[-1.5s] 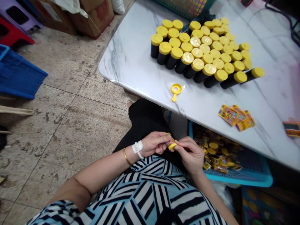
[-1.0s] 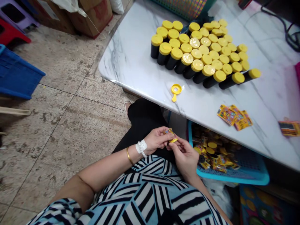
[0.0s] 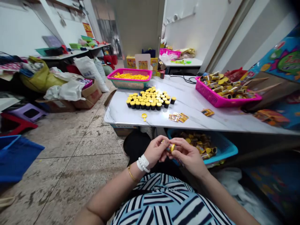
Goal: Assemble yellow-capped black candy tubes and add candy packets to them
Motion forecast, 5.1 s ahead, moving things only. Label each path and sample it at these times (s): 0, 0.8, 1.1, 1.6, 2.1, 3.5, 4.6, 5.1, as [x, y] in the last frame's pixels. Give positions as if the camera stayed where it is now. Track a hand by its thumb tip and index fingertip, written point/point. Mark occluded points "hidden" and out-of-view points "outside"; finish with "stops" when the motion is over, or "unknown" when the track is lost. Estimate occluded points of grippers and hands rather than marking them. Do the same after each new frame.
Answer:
yellow-capped tube with printed sleeve: [170, 148] [166, 144] [184, 136] hidden hidden hidden hidden hidden
yellow printed candy packet sleeve: hidden hidden hidden [171, 116] [162, 134] [153, 148] [148, 140] [143, 139]
yellow printed candy packet sleeve: hidden hidden hidden [171, 116] [163, 135] [157, 159] stops
left hand: [169, 139]/[169, 143] [165, 136]/[167, 144] [166, 138]/[167, 143] [168, 141]/[168, 147] [160, 135]/[160, 138] [151, 142]/[151, 145] [147, 140]/[146, 141] [146, 139]/[146, 140]
right hand: [172, 151]/[170, 141] [165, 147]/[164, 139] [186, 140]/[186, 133] [171, 117]/[170, 116] [164, 140]/[162, 134] [157, 145]/[156, 146] [151, 138]/[152, 144] [148, 137]/[147, 143]

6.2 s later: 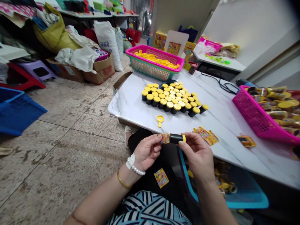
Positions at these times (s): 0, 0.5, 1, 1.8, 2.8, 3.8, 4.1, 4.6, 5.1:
black tube with yellow cap: [177, 139] [176, 143] [171, 146] [172, 148] [167, 157] [173, 161] [177, 164] [177, 164] [178, 160]
yellow printed candy packet sleeve: [165, 139] [166, 142] [160, 145] [165, 147] [165, 155] [170, 159] [175, 162] [176, 164] [177, 159]
left hand: [164, 137]/[164, 137] [165, 139]/[166, 141] [161, 144]/[161, 147] [162, 143]/[164, 147] [172, 159]/[172, 155] [174, 152]/[172, 161] [178, 154]/[178, 167] [178, 154]/[174, 164] [179, 156]/[177, 158]
right hand: [178, 142]/[182, 136] [178, 144]/[182, 141] [172, 150]/[177, 144] [173, 151]/[177, 146] [171, 164]/[172, 156] [176, 162]/[176, 159] [180, 165]/[179, 161] [180, 167]/[180, 161] [182, 169]/[186, 155]

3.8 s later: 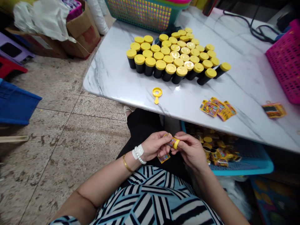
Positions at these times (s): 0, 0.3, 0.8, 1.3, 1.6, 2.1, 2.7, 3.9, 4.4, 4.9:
black tube with yellow cap: [173, 142] [178, 145] [177, 145] [180, 141] [179, 144] [178, 146] [176, 146] [208, 142] hidden hidden
yellow printed candy packet sleeve: [170, 140] [175, 143] [176, 145] [178, 140] [175, 142] [175, 144] [174, 145] [209, 144] hidden hidden
yellow printed candy packet sleeve: [164, 157] [164, 157] [164, 157] [164, 157] [164, 157] [164, 157] [164, 157] [158, 158] [158, 154] [158, 146]
left hand: [174, 134]/[172, 141] [179, 135]/[179, 148] [179, 135]/[175, 145] [181, 138]/[178, 138] [183, 145]/[180, 141] [181, 147]/[177, 143] [179, 152]/[176, 144] [160, 147]/[161, 145] [157, 155]/[156, 155] [151, 150]/[151, 148]
right hand: [177, 143]/[177, 139] [181, 145]/[180, 141] [182, 147]/[181, 142] [183, 149]/[189, 134] [180, 152]/[185, 142] [180, 154]/[182, 144] [179, 149]/[178, 147] [207, 145]/[211, 140] [160, 152]/[161, 154] [162, 142]/[160, 148]

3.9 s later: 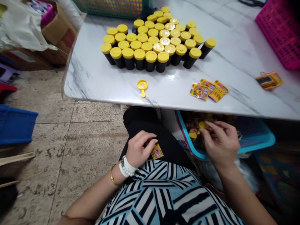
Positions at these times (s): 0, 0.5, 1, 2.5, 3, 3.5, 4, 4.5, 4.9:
black tube with yellow cap: [193, 58] [193, 58] [193, 58] [193, 58] [187, 76] [171, 125] [166, 129] [162, 135] [158, 134]
yellow printed candy packet sleeve: [157, 151] [156, 148] [151, 141] [149, 131] [150, 127] [154, 128] [154, 129] [151, 133] [153, 134]
left hand: [156, 141]/[157, 138] [155, 149]/[154, 148] [144, 145]/[145, 143] [148, 129]/[149, 128] [150, 123]/[152, 123] [154, 124]/[153, 127] [152, 126]/[153, 129] [158, 135]/[158, 126] [156, 135]/[158, 129]
right hand: [203, 130]/[206, 124] [157, 145]/[159, 147] [156, 135]/[156, 141] [203, 83]/[206, 69] [185, 78]/[197, 56] [170, 129]/[171, 120] [164, 136]/[169, 127] [163, 142]/[164, 132] [164, 140]/[160, 129]

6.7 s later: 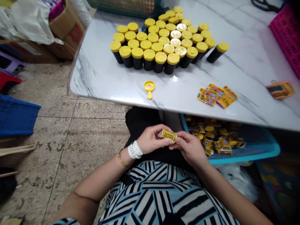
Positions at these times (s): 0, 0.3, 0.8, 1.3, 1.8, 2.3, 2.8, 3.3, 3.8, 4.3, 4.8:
black tube with yellow cap: [170, 136] [170, 142] [171, 147] [170, 149] [170, 143] [170, 142] [167, 140] [169, 134] [171, 143] [170, 148] [171, 147]
yellow printed candy packet sleeve: [168, 134] [168, 139] [169, 145] [169, 148] [167, 141] [168, 141] [165, 139] [167, 134] [169, 142] [169, 147] [170, 146]
left hand: [175, 142]/[173, 135] [173, 135]/[174, 133] [171, 141]/[171, 144] [171, 140]/[173, 145] [173, 142]/[170, 139] [174, 147]/[175, 141] [171, 143]/[170, 138] [171, 138]/[168, 133] [171, 136]/[169, 141] [171, 136]/[167, 146] [171, 138]/[169, 143]
right hand: [174, 138]/[172, 138] [176, 144]/[176, 140] [175, 150]/[175, 143] [174, 153]/[173, 149] [174, 150]/[175, 141] [172, 147]/[172, 141] [170, 146]/[172, 140] [171, 140]/[172, 136] [174, 145]/[173, 140] [172, 152]/[170, 148] [174, 152]/[173, 144]

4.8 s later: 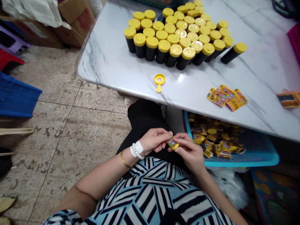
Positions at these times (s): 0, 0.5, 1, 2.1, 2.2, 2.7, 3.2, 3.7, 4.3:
yellow printed candy packet sleeve: hidden hidden [217, 95] [217, 95] [217, 95] [187, 111] [175, 127] [172, 125] [162, 126]
left hand: [175, 134]/[171, 139] [175, 135]/[168, 143] [174, 132]/[169, 141] [180, 134]/[177, 139] [182, 135]/[178, 140] [185, 120]/[183, 120] [166, 121]/[165, 124] [163, 129]/[167, 128] [164, 129]/[163, 130]
right hand: [175, 149]/[175, 140] [171, 149]/[170, 145] [175, 148]/[179, 139] [223, 139]/[224, 129] [229, 127]/[241, 114] [191, 121]/[186, 114] [179, 125]/[177, 134] [176, 125]/[172, 133] [167, 129]/[164, 137]

